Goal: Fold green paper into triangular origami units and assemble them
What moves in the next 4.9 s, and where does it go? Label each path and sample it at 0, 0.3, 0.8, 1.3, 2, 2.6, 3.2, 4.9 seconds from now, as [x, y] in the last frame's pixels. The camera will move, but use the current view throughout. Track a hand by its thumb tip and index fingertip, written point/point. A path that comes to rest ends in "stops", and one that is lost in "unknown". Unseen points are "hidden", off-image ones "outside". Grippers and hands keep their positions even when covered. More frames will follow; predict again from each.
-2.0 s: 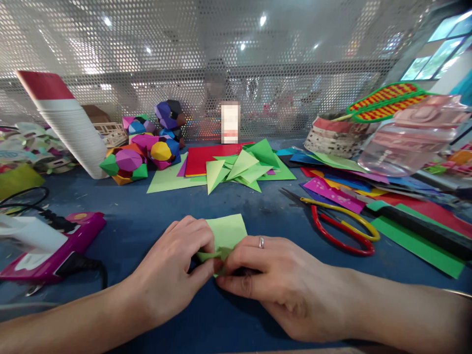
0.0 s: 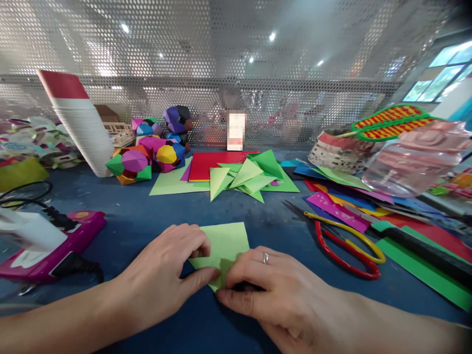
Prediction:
light green origami paper: [220, 253] [219, 252] [218, 253] [219, 253] [231, 246] [243, 266] [234, 263] [239, 257]
left hand: [208, 263]/[203, 261] [208, 259]/[196, 265] [213, 256]/[195, 255] [196, 244]/[206, 252] [203, 275]/[234, 283] [194, 269]/[231, 275] [203, 308]/[242, 314] [237, 293]/[251, 300]
right hand: [244, 308]/[220, 306] [244, 307]/[219, 307] [244, 310]/[220, 309] [246, 302]/[221, 309] [258, 244]/[242, 243] [261, 292]/[254, 293] [242, 273]/[253, 272] [238, 285]/[246, 250]

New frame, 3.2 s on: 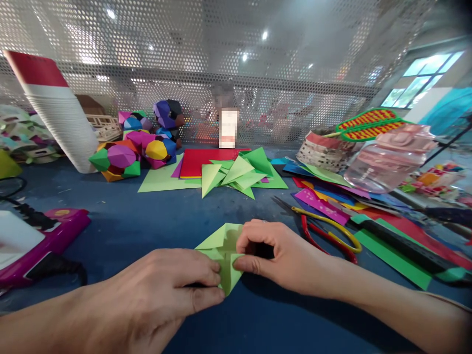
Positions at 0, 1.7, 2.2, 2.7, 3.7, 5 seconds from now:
light green origami paper: [225, 257] [230, 251] [229, 251] [229, 253] [235, 243] [229, 260]
left hand: [193, 301]/[232, 305] [227, 285]/[241, 291] unknown
right hand: [232, 266]/[243, 264] [228, 277]/[237, 244] [236, 273]/[235, 223] [239, 261]/[235, 226] [254, 230]/[241, 241] [242, 291]/[235, 290]

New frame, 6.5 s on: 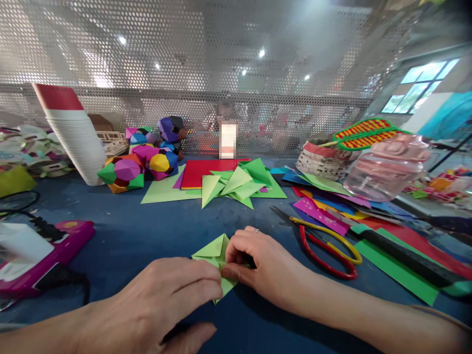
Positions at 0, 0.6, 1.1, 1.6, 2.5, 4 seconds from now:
light green origami paper: [220, 264] [221, 260] [222, 259] [222, 262] [221, 264] [221, 243]
left hand: [208, 319]/[226, 295] [221, 328]/[249, 310] [212, 315]/[236, 311] [200, 315]/[224, 319] [199, 325]/[209, 336] [201, 245]/[201, 220]
right hand: [222, 269]/[234, 271] [220, 273]/[230, 259] [221, 276]/[231, 252] [231, 265]/[235, 247] [230, 270]/[227, 234] [241, 259]/[238, 267]

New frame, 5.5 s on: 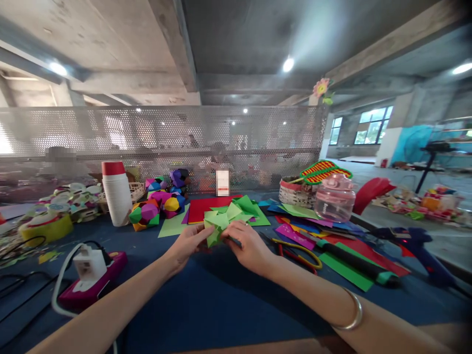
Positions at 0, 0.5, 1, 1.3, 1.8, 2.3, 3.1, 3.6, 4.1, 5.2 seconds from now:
light green origami paper: [217, 229] [218, 230] [214, 233] [217, 233] [220, 234] [220, 230] [219, 243] [210, 246] [219, 230] [223, 230]
left hand: [218, 227]/[219, 232] [219, 227]/[221, 237] [217, 225]/[218, 230] [221, 229]/[220, 234] [224, 237]/[219, 229] [216, 228]/[213, 225] [216, 240]/[218, 226] unknown
right hand: [226, 240]/[221, 242] [226, 240]/[219, 240] [227, 241]/[220, 246] [221, 241]/[226, 218] [219, 243]/[220, 240] [222, 242]/[223, 241] [219, 250]/[220, 249] [221, 253]/[218, 253] [224, 240]/[223, 241] [223, 237]/[227, 241]

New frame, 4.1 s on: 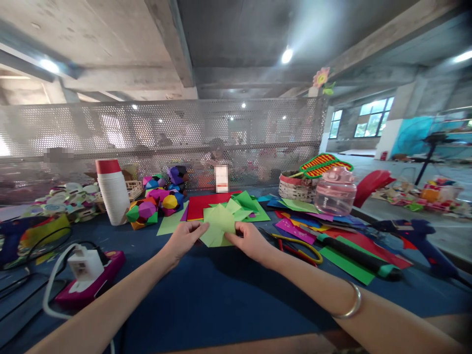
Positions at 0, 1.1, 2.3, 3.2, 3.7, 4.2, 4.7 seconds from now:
light green origami paper: [218, 226] [221, 226] [218, 234] [212, 242] [211, 243] [209, 237] [211, 241]
left hand: [214, 224]/[209, 236] [213, 237]/[218, 228] [217, 238]/[215, 240] [212, 235]/[216, 235] [210, 235]/[215, 234] [215, 235]/[214, 232] [215, 245]/[216, 237]

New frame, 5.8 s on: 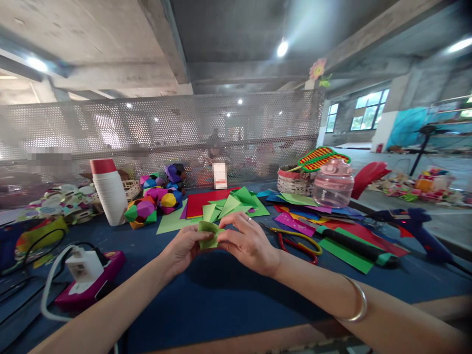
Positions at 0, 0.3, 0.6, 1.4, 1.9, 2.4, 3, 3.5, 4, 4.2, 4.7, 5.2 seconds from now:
light green origami paper: [209, 234] [210, 241] [214, 244] [216, 240] [216, 236] [217, 235] [216, 232] [219, 229] [218, 227] [214, 233] [214, 235] [217, 238]
left hand: [217, 236]/[218, 231] [220, 242]/[218, 236] [227, 251]/[221, 242] [222, 240]/[224, 238] [214, 240]/[218, 231] [217, 238]/[217, 246] [214, 235]/[215, 244] [213, 232]/[213, 243] [217, 233]/[213, 243] [219, 236]/[217, 242] [214, 235]/[214, 248] [215, 236]/[215, 248]
right hand: [219, 242]/[219, 243] [217, 244]/[218, 250] [221, 243]/[219, 249] [219, 241]/[219, 242] [222, 242]/[213, 239] [224, 236]/[214, 229] [224, 235]/[216, 239] [226, 231]/[216, 229] [227, 230]/[215, 223] [223, 238]/[210, 226] [220, 239]/[208, 228] [222, 239]/[210, 224]

